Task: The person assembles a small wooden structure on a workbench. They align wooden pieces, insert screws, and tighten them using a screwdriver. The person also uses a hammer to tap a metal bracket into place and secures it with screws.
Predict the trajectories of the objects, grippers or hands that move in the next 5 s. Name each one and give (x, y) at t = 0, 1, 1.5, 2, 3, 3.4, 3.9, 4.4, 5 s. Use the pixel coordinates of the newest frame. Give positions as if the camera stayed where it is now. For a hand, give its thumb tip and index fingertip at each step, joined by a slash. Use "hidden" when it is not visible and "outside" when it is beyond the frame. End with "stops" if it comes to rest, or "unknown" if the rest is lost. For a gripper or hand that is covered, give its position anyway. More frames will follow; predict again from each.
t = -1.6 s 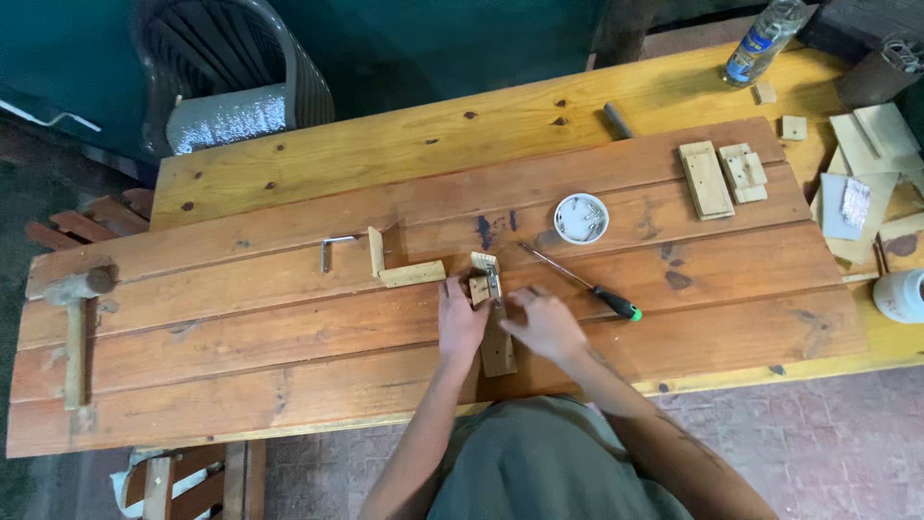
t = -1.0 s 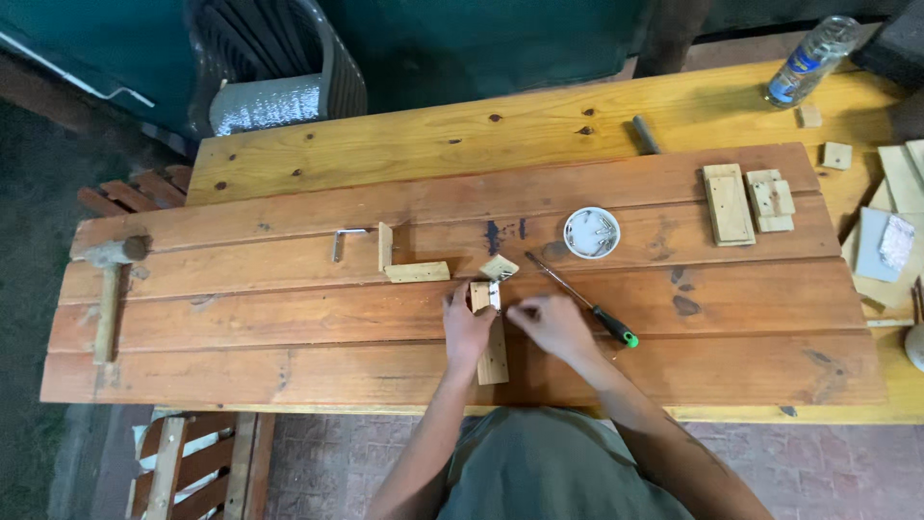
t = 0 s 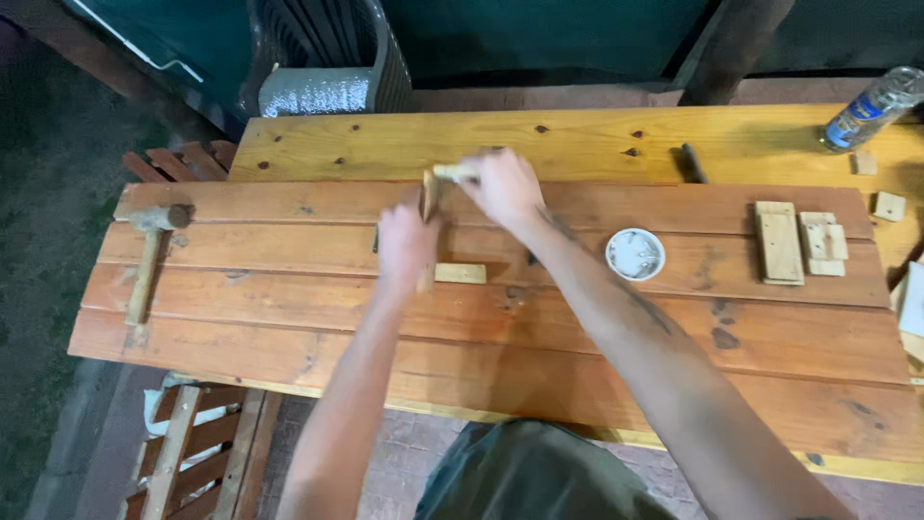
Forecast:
left hand: (444, 211)/(427, 206) (426, 194)/(422, 193) (428, 197)/(426, 197) (416, 200)/(418, 200) (425, 220)/(422, 212) (421, 219)/(419, 210) (406, 240)/(409, 228) (420, 271)/(415, 257) (423, 272)/(415, 256)
right hand: (457, 188)/(461, 183) (452, 184)/(449, 175) (450, 188)/(449, 182) (449, 184)/(450, 160) (466, 191)/(463, 185) (465, 193)/(460, 183) (455, 285)/(466, 239) (472, 282)/(473, 271) (473, 280)/(472, 269)

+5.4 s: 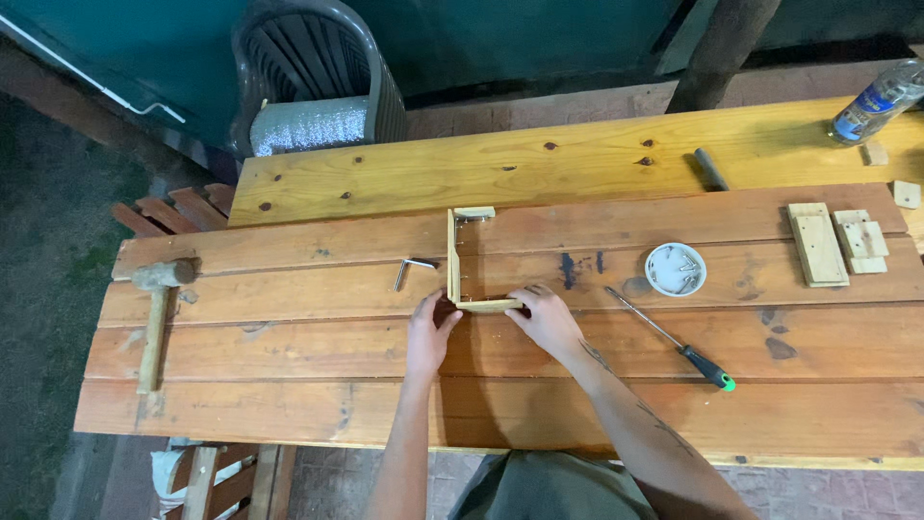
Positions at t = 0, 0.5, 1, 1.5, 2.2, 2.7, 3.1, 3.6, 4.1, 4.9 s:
flat wooden board with drilled holes: (819, 243) (819, 243) (819, 243) (808, 242) (673, 316) (597, 352) (593, 344) stops
metal L-bracket: (406, 266) (406, 266) (406, 266) (406, 266) (406, 266) (406, 266) (406, 266) (396, 278) (411, 289) (585, 358)
metal L-bracket: (409, 261) (409, 261) (409, 261) (409, 261) (409, 261) (409, 261) (409, 261) (386, 289) (398, 270) (398, 270)
left hand: (460, 313)/(443, 292) (463, 311)/(445, 288) (459, 326)/(458, 314) (719, 383)/(741, 376) (693, 343)/(645, 282) (569, 367)/(562, 337) (455, 338)/(448, 334) (395, 287)/(388, 288) (404, 313)/(384, 284) (567, 367)/(572, 353)
right hand: (509, 310)/(509, 298) (508, 314)/(509, 295) (539, 329)/(551, 294) (808, 289)/(833, 279) (710, 351)/(726, 337) (623, 371)/(622, 345) (511, 310)/(512, 293) (405, 268)/(410, 270) (421, 282)/(422, 281) (600, 369)/(603, 359)

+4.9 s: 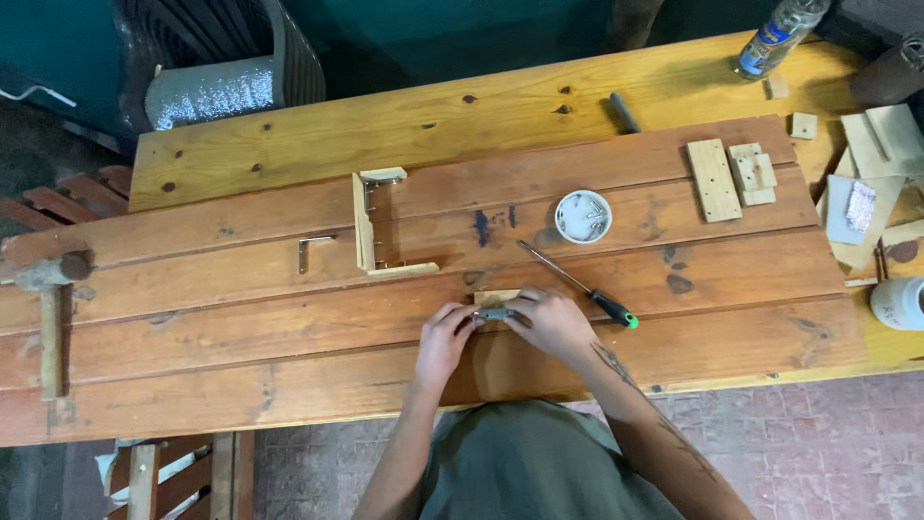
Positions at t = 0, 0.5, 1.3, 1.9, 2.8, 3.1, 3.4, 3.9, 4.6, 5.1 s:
left hand: (477, 324)/(480, 310) (481, 320)/(476, 303) (480, 315)/(476, 299) (477, 312)/(466, 290) (499, 319)/(496, 309) (498, 320)/(494, 310) (494, 319)/(494, 310) (497, 322)/(494, 311) (499, 315)/(499, 311) (504, 312)/(498, 305)
right hand: (508, 323)/(510, 312) (509, 315)/(511, 309) (508, 314)/(510, 306) (506, 315)/(510, 303) (583, 221)/(578, 216) (570, 232)/(568, 232) (571, 225)/(570, 226) (511, 308)/(508, 301) (501, 303)/(505, 301) (503, 304)/(504, 300)

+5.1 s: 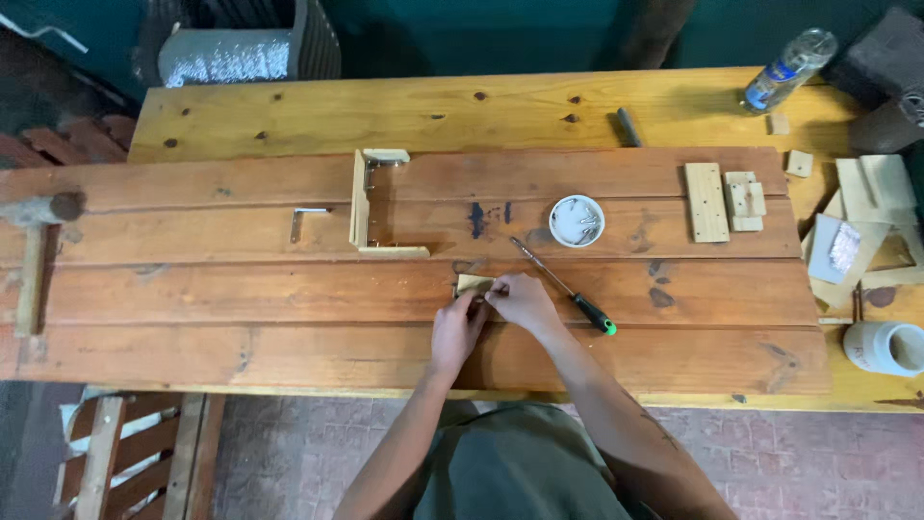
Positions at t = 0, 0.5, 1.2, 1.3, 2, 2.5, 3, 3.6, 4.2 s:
screwdriver with black and green handle: (572, 295) (570, 296) (515, 284) (514, 280) (502, 283) (479, 279) (474, 291) (493, 282) hidden
left hand: (488, 306)/(484, 298) (482, 302)/(485, 298) (485, 304)/(486, 299) (484, 301)/(482, 309) (481, 301)/(476, 318) (482, 300)/(482, 298) stops
right hand: (489, 298)/(490, 295) (552, 319)/(588, 280) (513, 285)/(523, 252) (511, 281)/(525, 249) (501, 283)/(509, 256) (522, 276)/(477, 253) (466, 281)/(492, 264) (488, 266)/(526, 250) (466, 268)/(512, 275)

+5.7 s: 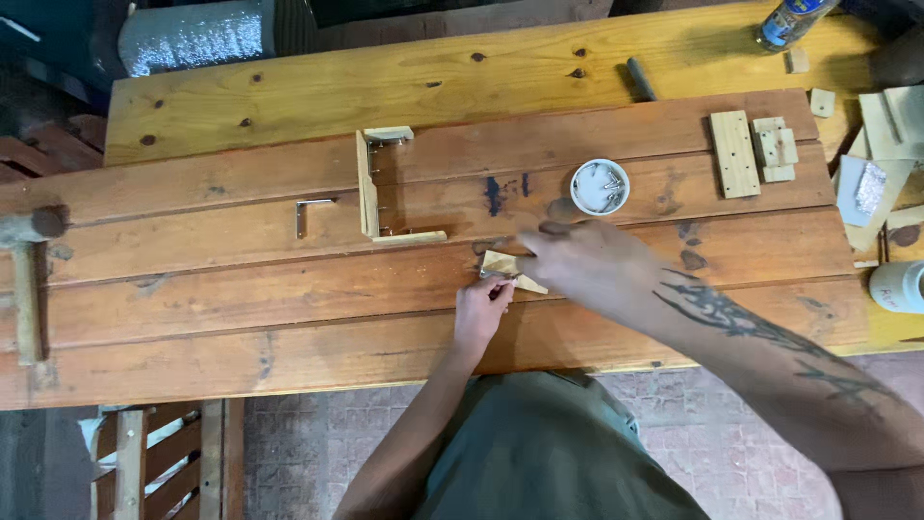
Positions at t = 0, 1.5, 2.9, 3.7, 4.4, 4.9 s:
flat wooden board with drilled holes: (513, 272) (515, 275) (537, 278) (537, 271) (537, 271) (530, 266)
metal L-bracket: (492, 274) (493, 273) (512, 265) (515, 265) (519, 260) (513, 252)
small metal screw: hidden hidden hidden (543, 259) (532, 261) (526, 252)
left hand: (509, 288)/(508, 283) (511, 287)/(511, 284) (535, 295)/(524, 276) (553, 312)/(491, 249) (548, 307)/(504, 250) (540, 305)/(506, 235)
right hand: (558, 266)/(542, 266) (548, 264)/(549, 280) (618, 233)/(626, 228) (541, 264)/(544, 256) (539, 265)/(534, 259) (529, 258)/(526, 249)

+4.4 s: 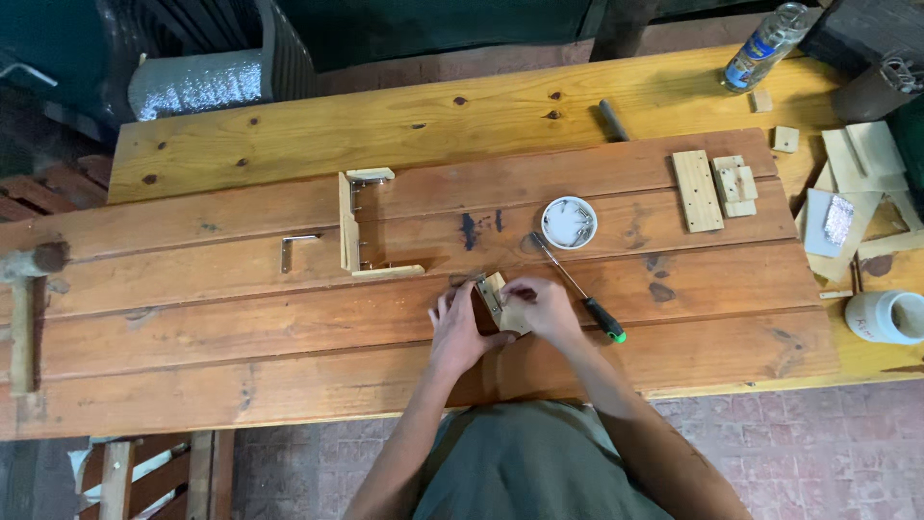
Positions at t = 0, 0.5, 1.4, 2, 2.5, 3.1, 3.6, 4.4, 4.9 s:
screwdriver with black and green handle: (583, 296) (583, 296) (583, 296) (583, 296) (583, 296) (578, 304) (517, 275) (486, 275) (486, 264)
small metal screw: (501, 293) (495, 284) (478, 279) stops
left hand: (514, 339)/(474, 283) (507, 337)/(475, 268) (499, 335)/(471, 276) (485, 318)/(464, 274) (478, 289)/(479, 280) stops
right hand: (507, 298)/(503, 291) (498, 290)/(496, 282) (474, 282)/(483, 279) (479, 283)/(486, 280) (475, 287)/(485, 283) (580, 327)/(596, 313) (507, 279)/(520, 264) (493, 277)/(478, 257) (487, 259)/(488, 250)

